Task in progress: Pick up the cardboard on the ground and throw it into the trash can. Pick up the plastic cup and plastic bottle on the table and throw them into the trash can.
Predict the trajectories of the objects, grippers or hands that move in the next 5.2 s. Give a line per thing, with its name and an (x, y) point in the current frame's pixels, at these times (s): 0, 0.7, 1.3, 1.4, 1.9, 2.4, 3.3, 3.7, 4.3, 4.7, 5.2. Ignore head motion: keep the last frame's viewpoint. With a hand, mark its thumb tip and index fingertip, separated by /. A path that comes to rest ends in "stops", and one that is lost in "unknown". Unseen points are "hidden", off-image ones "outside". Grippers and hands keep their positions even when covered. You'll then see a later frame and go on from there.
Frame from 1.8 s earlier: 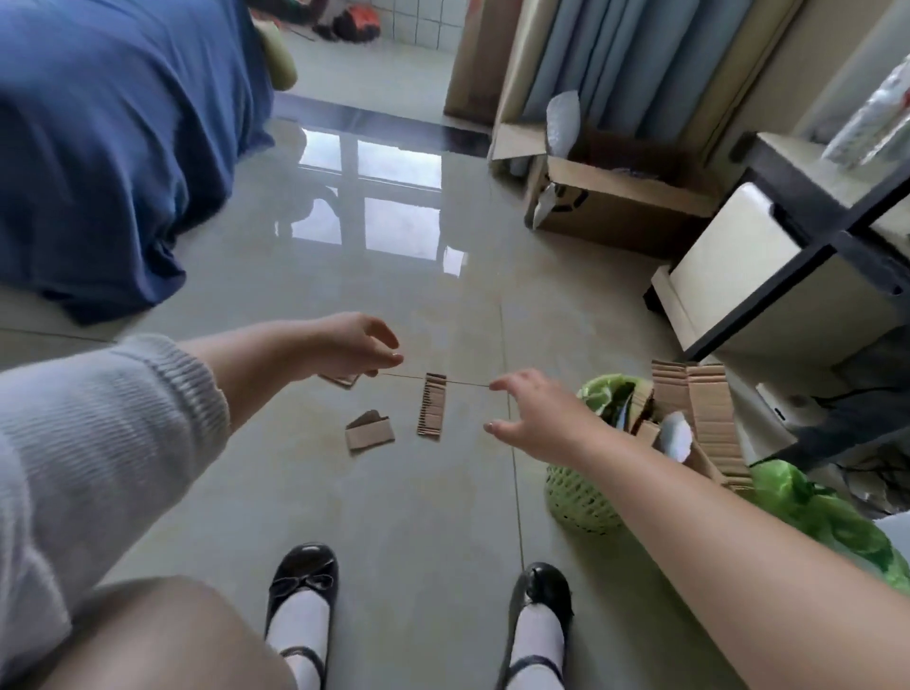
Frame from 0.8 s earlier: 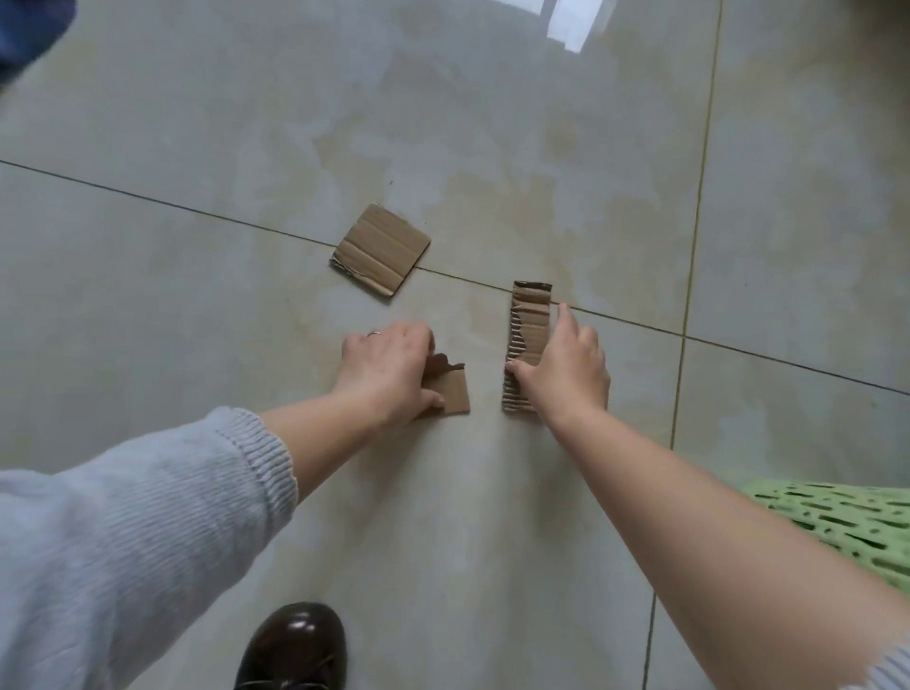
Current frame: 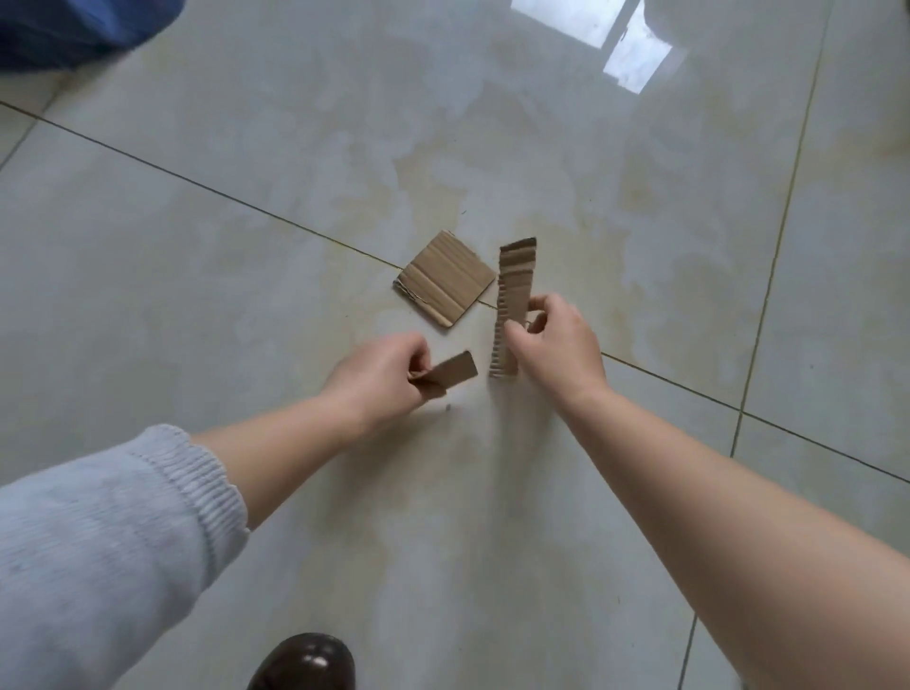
small notched cardboard piece: (445, 374) (341, 280) (723, 442) hidden hidden hidden outside outside outside outside hidden
long corrugated cardboard strip: (512, 307) (431, 286) outside hidden hidden hidden outside outside outside outside hidden
square cardboard piece: (445, 279) (428, 311) (893, 555) outside hidden outside hidden hidden hidden hidden hidden
left hand: (440, 384)/(416, 373) (351, 287)/(330, 289) (637, 437)/(683, 452) unknown
right hand: (510, 319)/(516, 310) (439, 290)/(463, 265) outside unknown

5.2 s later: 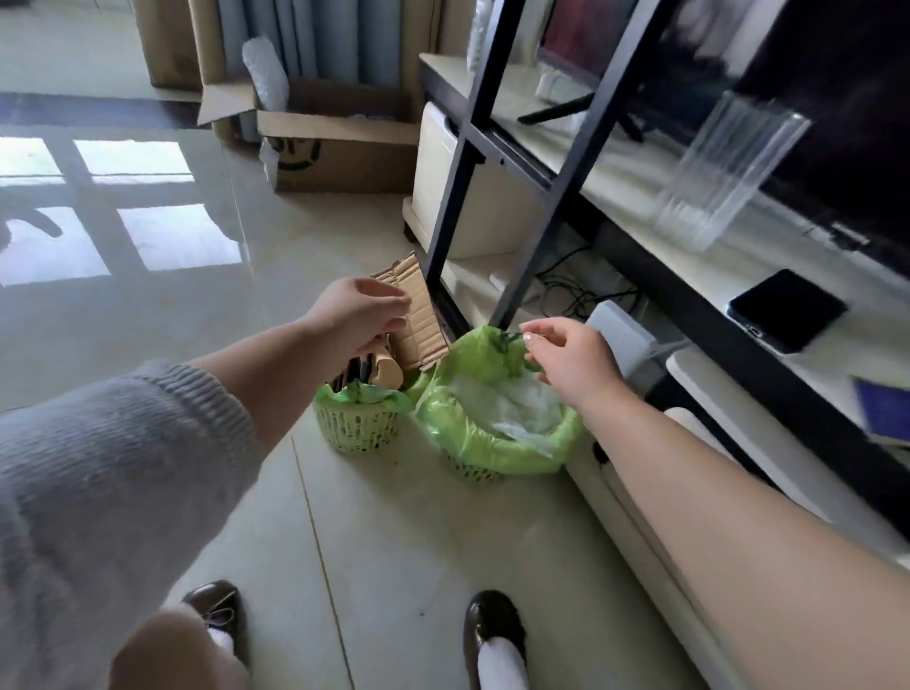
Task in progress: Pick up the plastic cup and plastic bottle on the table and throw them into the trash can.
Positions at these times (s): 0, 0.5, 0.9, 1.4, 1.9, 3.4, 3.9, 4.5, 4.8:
clear plastic cup with straw: hidden hidden hidden hidden hidden (724, 627) (516, 368) stops
clear plastic bottle with red label: hidden hidden hidden hidden hidden outside (659, 391) (561, 377) (565, 381)
left hand: (412, 301)/(413, 293) outside outside unknown
right hand: (525, 333)/(515, 332) outside unknown

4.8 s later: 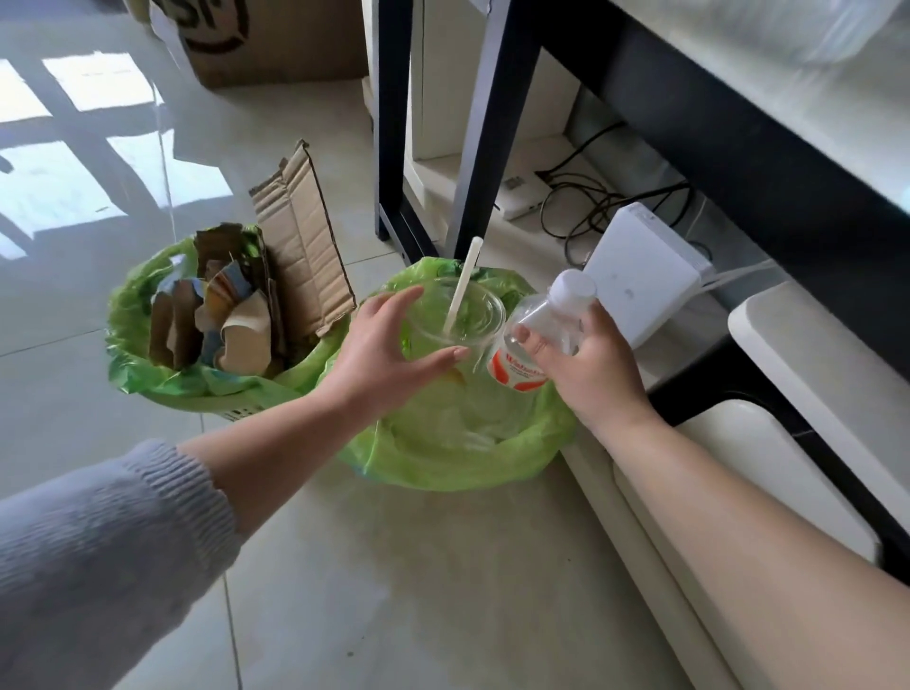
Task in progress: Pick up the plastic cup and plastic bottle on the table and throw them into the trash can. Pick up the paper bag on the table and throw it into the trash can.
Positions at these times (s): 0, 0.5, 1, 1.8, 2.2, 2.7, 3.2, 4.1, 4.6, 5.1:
clear plastic bottle with red label: (530, 350) (509, 362) (518, 344) stops
left hand: (468, 350)/(421, 279) (448, 361)/(415, 312) (457, 335)/(445, 310) unknown
right hand: (511, 328)/(544, 309) (496, 348)/(550, 319) (566, 377)/(612, 333) unknown

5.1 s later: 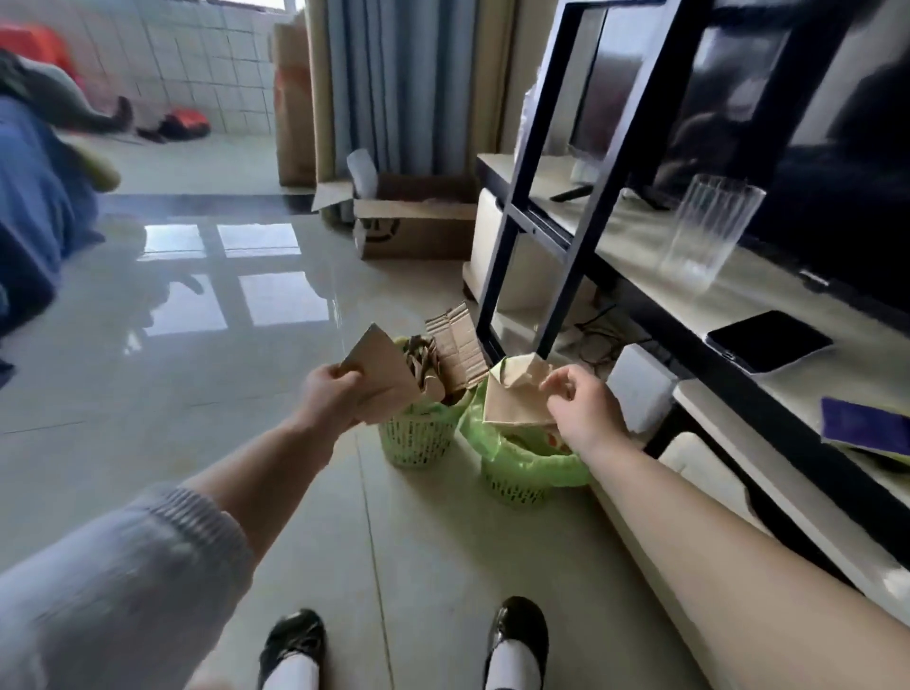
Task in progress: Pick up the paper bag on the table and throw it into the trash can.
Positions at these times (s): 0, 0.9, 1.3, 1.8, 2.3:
crumpled brown paper bag: (518, 391) (452, 365) (449, 375) (438, 384) (434, 383)
large creased cardboard sheet: (456, 349) (456, 349) (456, 349) (450, 360) (442, 367)
left hand: (359, 384)/(368, 376) (387, 347)/(384, 343) (388, 361)/(395, 348) (398, 367)/(394, 362) (398, 364)/(396, 366)
right hand: (556, 399)/(540, 388) (454, 352)/(460, 361) (455, 358)/(465, 368) (450, 384)/(450, 390) (443, 392)/(447, 396)

